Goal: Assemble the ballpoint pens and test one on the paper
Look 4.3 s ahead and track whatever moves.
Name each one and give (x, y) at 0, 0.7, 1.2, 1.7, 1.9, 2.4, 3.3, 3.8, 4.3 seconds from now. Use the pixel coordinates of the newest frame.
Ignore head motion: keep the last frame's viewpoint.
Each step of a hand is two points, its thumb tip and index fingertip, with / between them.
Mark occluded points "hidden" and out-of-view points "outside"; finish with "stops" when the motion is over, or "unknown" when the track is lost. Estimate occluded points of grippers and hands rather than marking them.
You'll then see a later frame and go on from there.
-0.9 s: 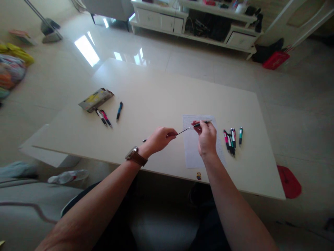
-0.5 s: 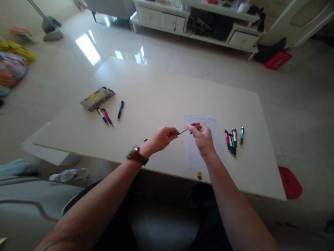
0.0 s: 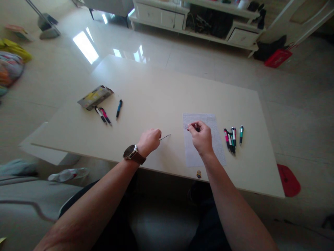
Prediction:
black pen barrel: (197, 127) (186, 133) (185, 129) (174, 132) (173, 131) (172, 131) (159, 131) (159, 137) (159, 142)
left hand: (157, 140)/(160, 141) (174, 134)/(175, 135) (166, 130)/(167, 129) (174, 136)/(174, 134) (172, 133)/(172, 132) (171, 129)/(168, 137) (159, 132)/(157, 135) (160, 136)/(158, 137) (156, 127)/(155, 129)
right hand: (188, 125)/(189, 128) (177, 132)/(179, 133) (184, 129)/(185, 131) (177, 129)/(178, 131) (177, 126)/(178, 137) (176, 131)/(176, 136) (180, 130)/(181, 132) (177, 136)/(174, 137) (164, 142)/(161, 133)

